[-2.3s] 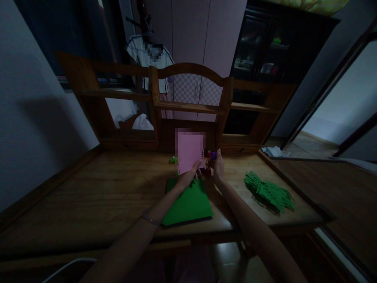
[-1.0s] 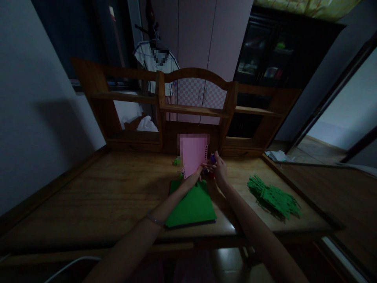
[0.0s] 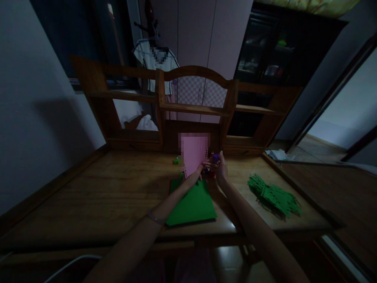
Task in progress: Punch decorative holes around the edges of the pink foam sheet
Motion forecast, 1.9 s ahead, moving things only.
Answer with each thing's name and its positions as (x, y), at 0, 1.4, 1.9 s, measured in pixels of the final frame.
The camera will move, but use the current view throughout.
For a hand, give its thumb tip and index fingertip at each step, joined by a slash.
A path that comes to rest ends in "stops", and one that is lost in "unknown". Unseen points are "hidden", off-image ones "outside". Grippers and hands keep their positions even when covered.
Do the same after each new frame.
pink foam sheet: (195, 155) (191, 145) (192, 145)
right hand: (222, 152)/(212, 159) (214, 154)/(212, 160) (212, 155)/(210, 161)

